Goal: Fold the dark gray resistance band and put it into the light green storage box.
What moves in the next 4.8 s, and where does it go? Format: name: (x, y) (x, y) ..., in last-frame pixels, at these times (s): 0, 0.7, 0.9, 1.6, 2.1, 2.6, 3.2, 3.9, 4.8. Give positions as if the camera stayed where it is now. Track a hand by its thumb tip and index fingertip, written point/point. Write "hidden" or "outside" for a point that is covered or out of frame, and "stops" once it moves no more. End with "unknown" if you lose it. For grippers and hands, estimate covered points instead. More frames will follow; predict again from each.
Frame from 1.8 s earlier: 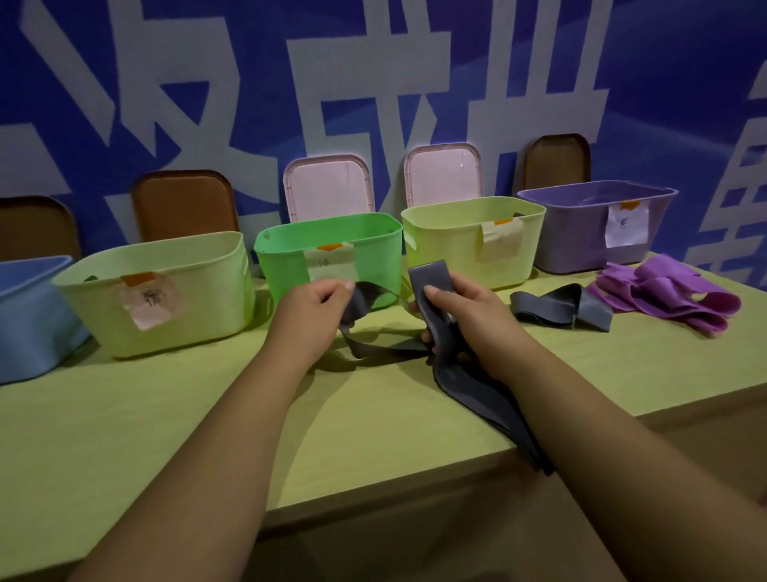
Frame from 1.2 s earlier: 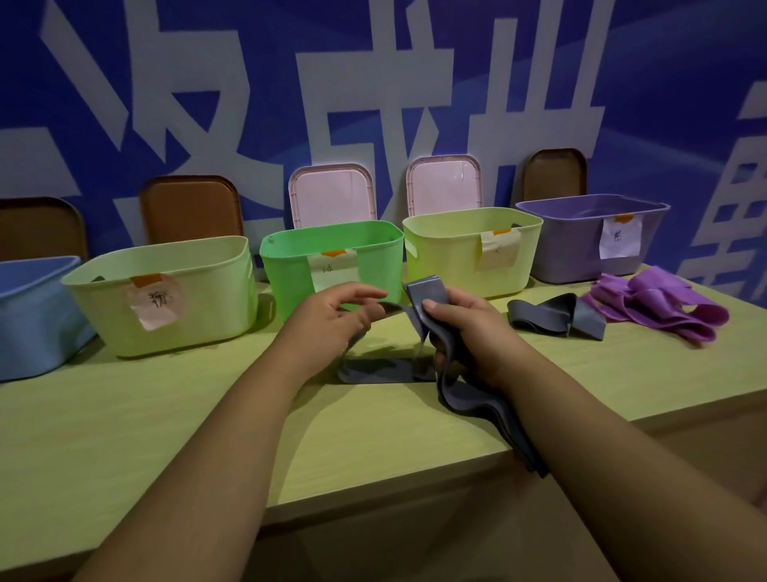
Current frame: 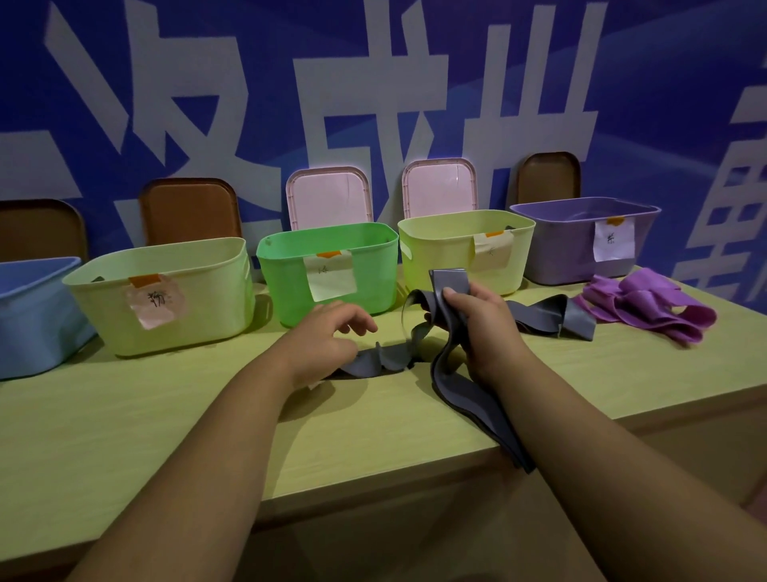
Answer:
stack of dark gray resistance bands: (461, 382) (459, 383) (464, 387) (348, 334) (355, 327) (346, 351) (339, 350) (324, 354) (316, 315)
dark gray resistance band: (383, 355) (365, 335) (375, 310) (326, 300) hidden hidden hidden hidden hidden
left hand: (348, 349)/(375, 332) (349, 286)/(347, 293) (337, 205)/(337, 208) (352, 19)/(353, 10) (330, 60)/(330, 67) (320, 88)/(327, 94) (298, 111)/(305, 115) (287, 196)/(313, 138) (269, 73)/(295, 33)
right hand: (444, 293)/(437, 286) (429, 302)/(417, 293) (416, 300)/(399, 282) (373, 159)/(343, 129) (327, 166)/(338, 173) (320, 191)/(325, 193) (315, 210)/(319, 211) (321, 218)/(314, 219) (278, 210)/(275, 211)

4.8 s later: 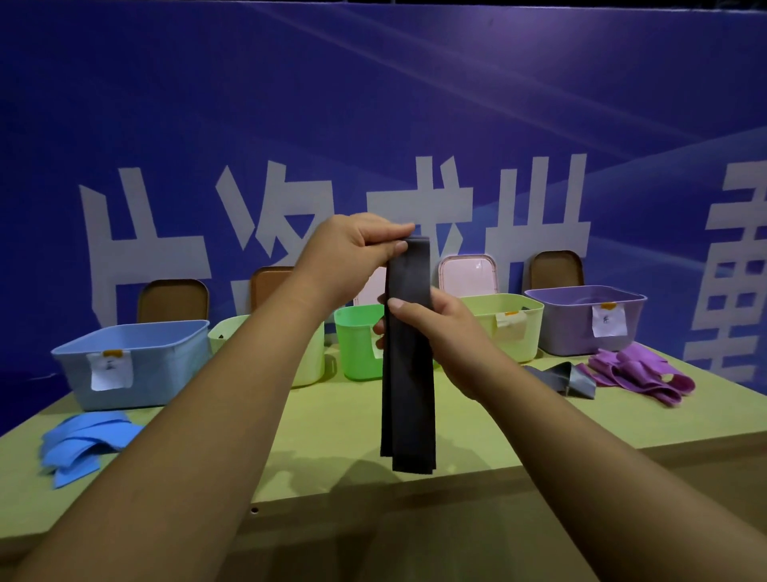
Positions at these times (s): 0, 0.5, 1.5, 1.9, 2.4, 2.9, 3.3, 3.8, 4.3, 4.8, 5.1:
stack of dark gray resistance bands: (409, 355) (421, 354) (437, 351) (439, 390) (441, 407) (441, 412) (443, 419) stops
dark gray resistance band: (562, 379) (562, 379) (562, 379) (562, 379) (562, 379) (562, 379) (563, 376) (536, 377) (468, 376) stops
left hand: (396, 242)/(407, 224) (398, 257)/(411, 242) (418, 260)/(434, 248) (420, 302)/(432, 293) (429, 334)/(437, 323) (438, 353)/(437, 340) (452, 369)/(452, 355) (449, 367)/(449, 355) (447, 362)/(452, 348) (451, 367)/(450, 362) (448, 369)/(448, 363)
right hand: (395, 301)/(388, 300) (406, 332)/(391, 333) (422, 346)/(410, 350) (426, 374)/(422, 378) (437, 364)/(435, 369) (453, 360)/(448, 363) (529, 382)/(532, 374) (496, 371)/(495, 354) (466, 370)/(455, 352) (466, 374)/(471, 376) (465, 375)/(472, 377)

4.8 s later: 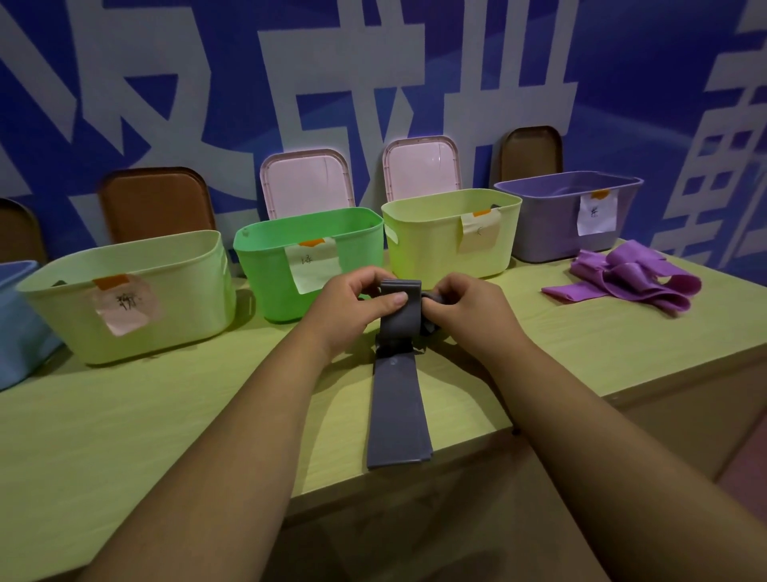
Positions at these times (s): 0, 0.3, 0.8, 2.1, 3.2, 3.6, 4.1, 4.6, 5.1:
stack of dark gray resistance bands: (397, 370) (397, 368) (393, 358) (319, 329) (304, 287) (325, 337) (327, 296) (345, 304) (374, 310)
dark gray resistance band: (428, 317) (426, 312) (412, 299) (407, 264) (345, 277) (424, 344) (396, 283) (431, 355) (374, 322)
left hand: (403, 297)/(402, 289) (399, 300)/(399, 291) (369, 272)/(372, 262) (309, 158)/(319, 153) (281, 54)/(341, 57) (318, 20)/(364, 88) (342, 33)/(371, 74) (322, 133)/(337, 19) (328, 143)/(362, 97)
right hand: (425, 303)/(431, 305) (423, 305)/(432, 307) (421, 284)/(426, 305) (445, 182)/(442, 224) (387, 105)/(362, 81) (392, 107)/(369, 80) (391, 77)/(391, 81) (402, 115)/(387, 116) (401, 131)/(390, 130)

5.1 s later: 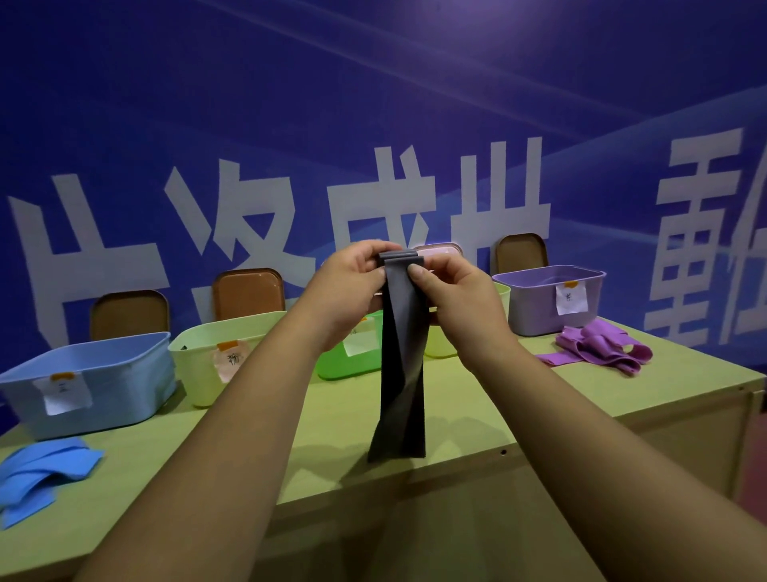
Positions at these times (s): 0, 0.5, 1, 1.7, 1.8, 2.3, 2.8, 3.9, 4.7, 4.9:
stack of dark gray resistance bands: (404, 355) (411, 355) (422, 352) (411, 348) (407, 341) (395, 361) (384, 390) (383, 427) stops
dark gray resistance band: (405, 358) (423, 357) hidden hidden hidden hidden hidden hidden hidden hidden
left hand: (382, 273)/(398, 252) (383, 265)/(404, 250) (385, 267)/(406, 250) (387, 250)/(403, 233) (385, 245)/(403, 229) (373, 248)/(390, 237) (361, 294)/(375, 284) (361, 345)/(365, 340) stops
right hand: (417, 268)/(412, 266) (417, 263)/(415, 277) (417, 260)/(417, 278) (417, 250)/(426, 265) (409, 262)/(407, 279) (368, 337)/(368, 336) (360, 360)/(361, 363) (377, 357)/(371, 345) (383, 356)/(375, 348) (382, 345)/(371, 347)

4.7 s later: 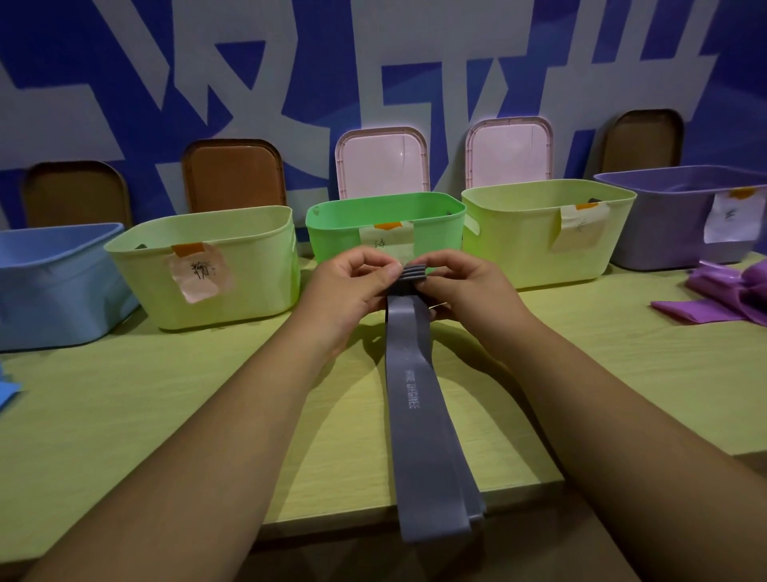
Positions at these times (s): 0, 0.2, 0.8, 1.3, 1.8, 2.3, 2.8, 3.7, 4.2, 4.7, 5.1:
stack of dark gray resistance bands: (417, 394) (416, 392) (417, 394) (413, 390) (417, 379) (416, 374) (415, 373) (410, 343) (405, 334) stops
left hand: (397, 271)/(399, 268) (396, 274)/(396, 267) (401, 262)/(403, 277) (398, 274)/(398, 270) (403, 284)/(400, 271) (402, 296)/(399, 269) (407, 304)/(403, 280) (402, 282)/(394, 252) (415, 290)/(411, 247) (417, 294)/(411, 245) (412, 290)/(408, 250)
right hand: (424, 285)/(412, 271) (425, 270)/(407, 271) (416, 273)/(408, 276) (418, 263)/(406, 273) (415, 278)/(412, 267) (415, 291)/(412, 267) (419, 307)/(429, 285) (414, 275)/(408, 258) (409, 267)/(412, 266) (421, 264)/(425, 268) (412, 280)/(412, 268)

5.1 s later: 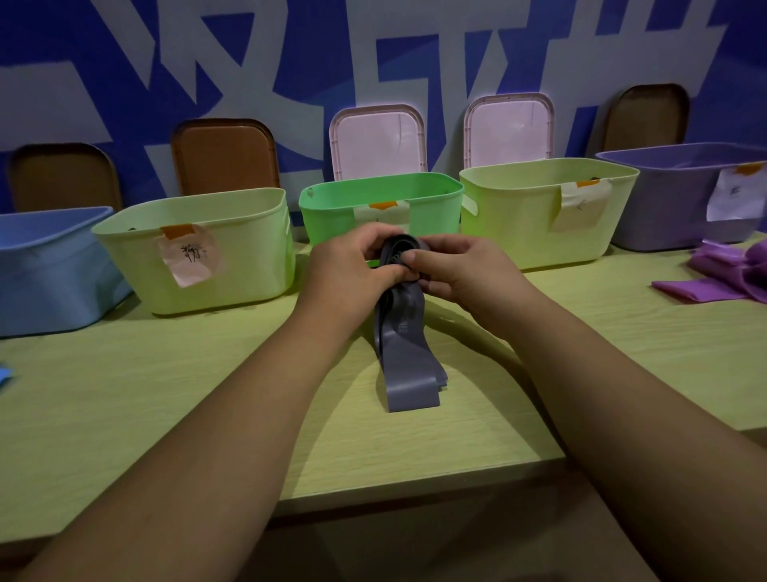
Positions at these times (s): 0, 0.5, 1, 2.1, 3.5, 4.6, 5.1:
stack of dark gray resistance bands: (401, 316) (401, 315) (400, 300) (402, 321) (400, 302) stops
left hand: (408, 270)/(403, 229) (408, 278)/(403, 216) (395, 233)/(389, 216) (425, 263)/(410, 227) (411, 249)/(404, 220) (407, 232)/(406, 216) (402, 235)/(407, 208)
right hand: (408, 260)/(408, 249) (410, 257)/(421, 233) (417, 238)/(418, 202) (422, 231)/(425, 233) (435, 234)/(432, 218) (424, 240)/(432, 227) (423, 234)/(422, 215)

